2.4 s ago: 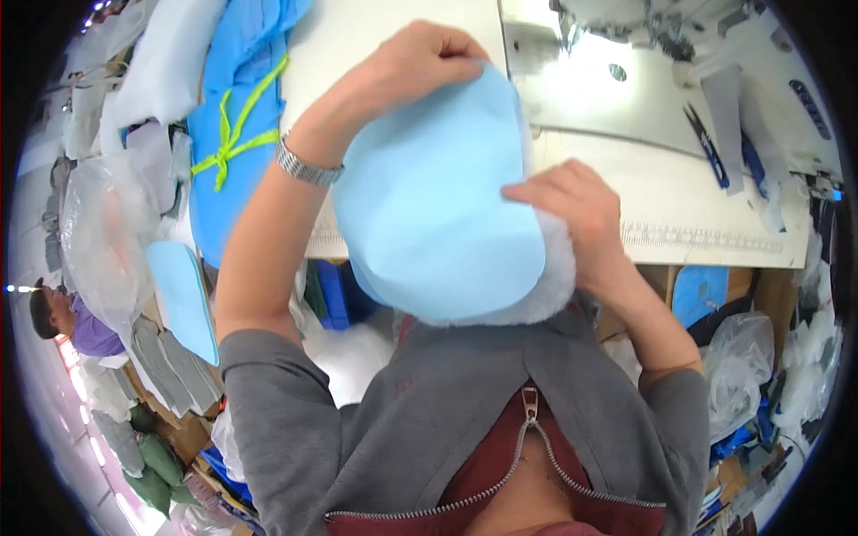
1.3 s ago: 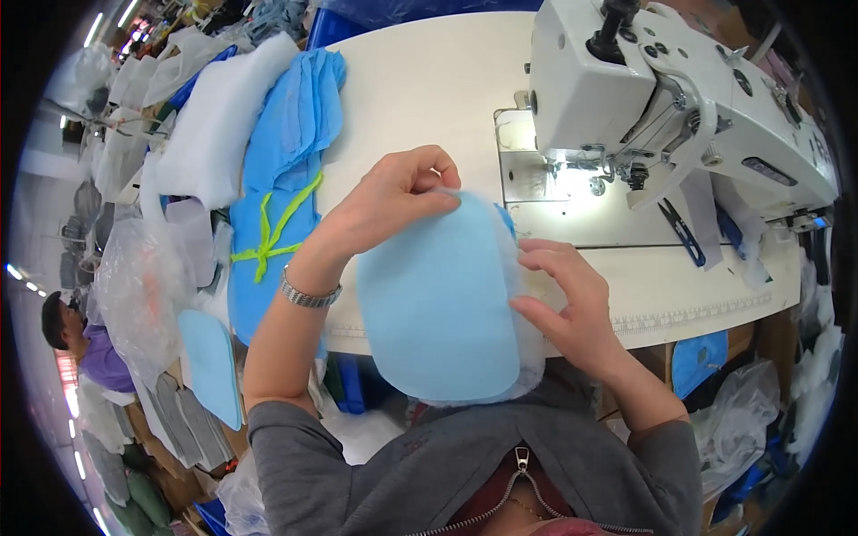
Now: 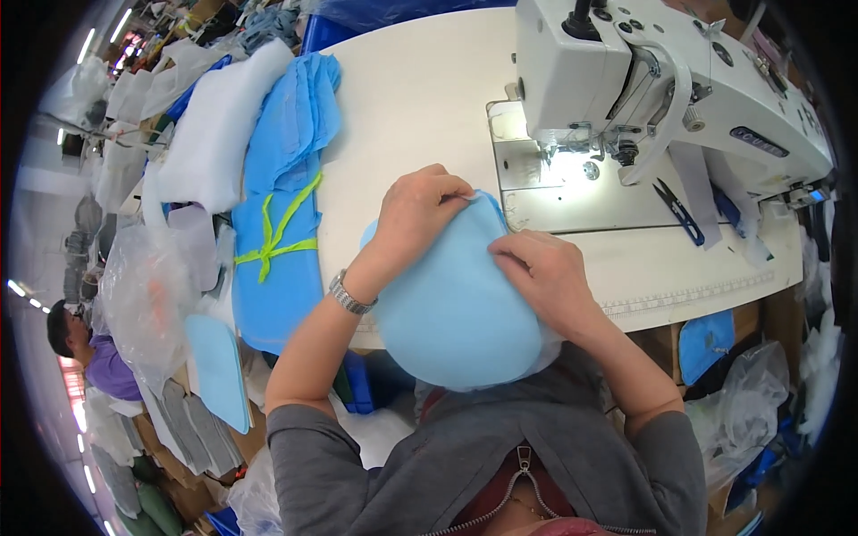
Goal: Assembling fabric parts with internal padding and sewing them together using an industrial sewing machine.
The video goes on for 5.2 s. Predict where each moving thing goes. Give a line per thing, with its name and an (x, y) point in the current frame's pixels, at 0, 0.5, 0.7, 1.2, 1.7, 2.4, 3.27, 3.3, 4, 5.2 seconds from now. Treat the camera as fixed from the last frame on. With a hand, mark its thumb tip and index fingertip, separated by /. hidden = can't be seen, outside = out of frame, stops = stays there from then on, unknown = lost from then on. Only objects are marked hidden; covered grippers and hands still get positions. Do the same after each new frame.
light blue fabric panel layered with white padding and blue backing: (456, 295) (458, 295) (457, 295) (455, 293) (451, 292) (464, 276) (485, 245) (484, 246) (486, 231) (487, 245)
left hand: (464, 201)/(469, 195) (474, 209)/(479, 201) (475, 207)/(475, 199) (477, 204)/(476, 199) (481, 208)/(480, 201) (512, 187)/(501, 182) (534, 159)/(522, 138) (534, 157)/(521, 137) (505, 320)/(536, 267) (475, 253)/(504, 248)
right hand: (505, 258)/(498, 248) (527, 279)/(512, 263) (527, 283)/(514, 268) (524, 284)/(509, 268) (521, 288)/(505, 272) (541, 277)/(535, 262) (567, 234)/(555, 222) (567, 233)/(555, 222) (558, 233)/(546, 216) (556, 264)/(569, 241)

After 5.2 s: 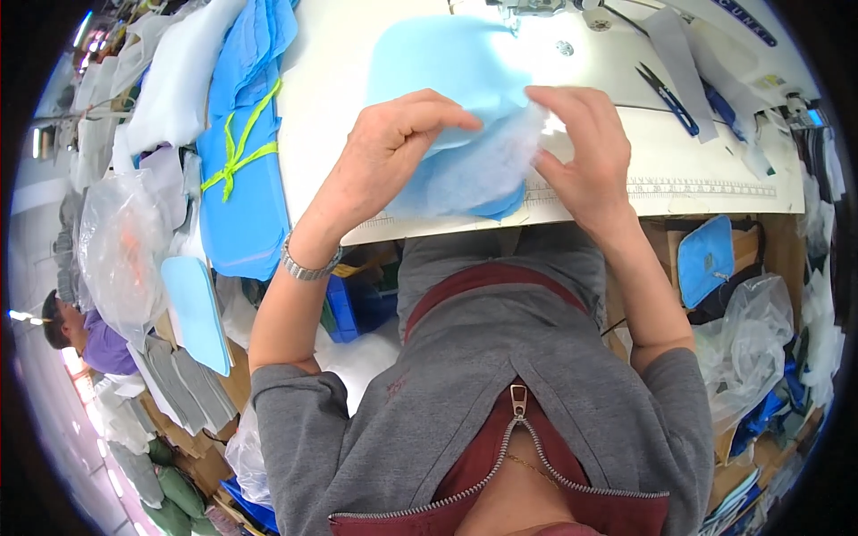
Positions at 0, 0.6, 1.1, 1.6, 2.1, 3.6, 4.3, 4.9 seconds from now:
left hand: (436, 125)/(469, 118) (440, 133)/(459, 74) (409, 115)/(464, 75) (402, 110)/(455, 69) (464, 149)/(489, 102) (457, 101)/(489, 73) (461, 169)/(508, 154) (486, 205)/(498, 187)
right hand: (531, 137)/(540, 98) (517, 130)/(527, 102) (513, 198)/(510, 180) (511, 198)/(504, 179) (500, 127)/(494, 113) (389, 194)/(379, 173) (531, 236)/(524, 217) (531, 236)/(525, 219)

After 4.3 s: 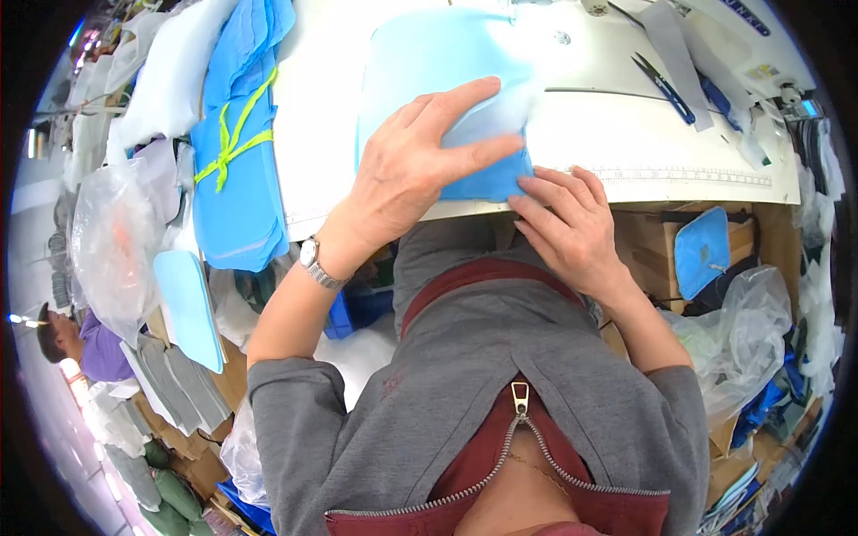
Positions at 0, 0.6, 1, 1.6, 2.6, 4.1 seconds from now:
left hand: (458, 153)/(506, 137) (483, 191)/(496, 172) (493, 198)/(501, 182) (511, 254)/(520, 153) (455, 250)/(467, 187) (494, 201)/(508, 186)

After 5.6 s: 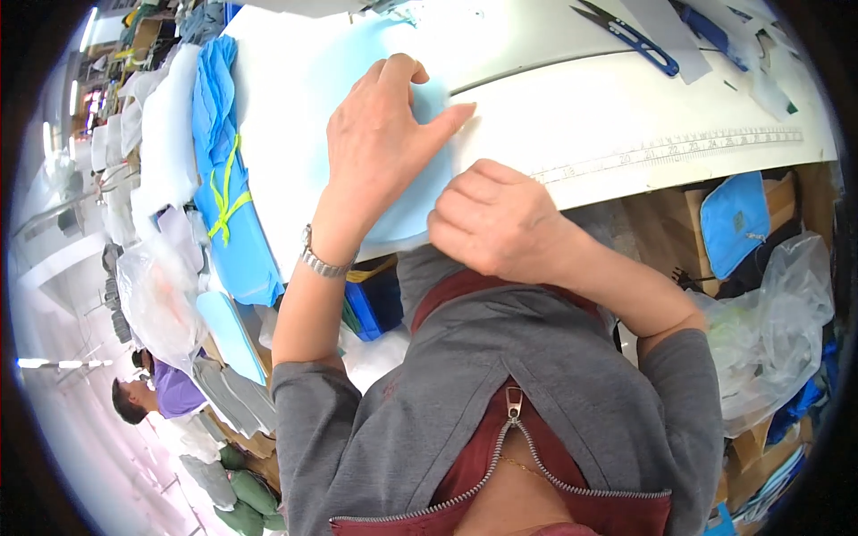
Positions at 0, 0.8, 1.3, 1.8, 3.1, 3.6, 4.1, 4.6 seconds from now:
light blue fabric panel layered with white padding and blue backing: (382, 127) (369, 119) (368, 120) (365, 126) (363, 133) (364, 135) (381, 141) (379, 137)
left hand: (458, 112)/(420, 91) (409, 103)/(407, 91) (394, 108)/(401, 87) (419, 125)/(412, 93) (422, 64)/(408, 65) (426, 83)/(412, 71) (427, 93)/(427, 72) (432, 103)/(436, 78)
right hand: (456, 235)/(465, 232) (439, 240)/(443, 233) (434, 233)/(443, 230) (448, 236)/(456, 236) (462, 233)/(448, 218) (462, 237)/(454, 225) (491, 225)/(479, 214) (487, 226)/(492, 222)

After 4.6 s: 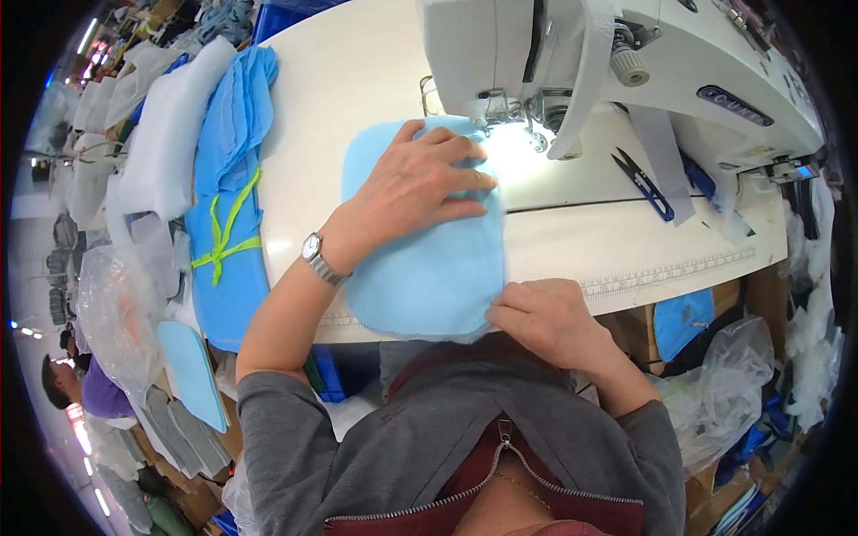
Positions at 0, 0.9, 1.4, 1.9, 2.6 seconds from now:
light blue fabric panel layered with white padding and blue backing: (422, 228) (428, 217) (425, 170) (418, 135) (415, 135)
left hand: (476, 208)/(484, 185) (474, 253)/(479, 228) (469, 209)/(484, 189) (454, 187)/(471, 180) (464, 218)/(479, 198)
right hand: (506, 324)/(514, 323) (518, 314)/(514, 304) (522, 251)/(524, 244) (501, 200)/(502, 201) (539, 207)/(514, 203)

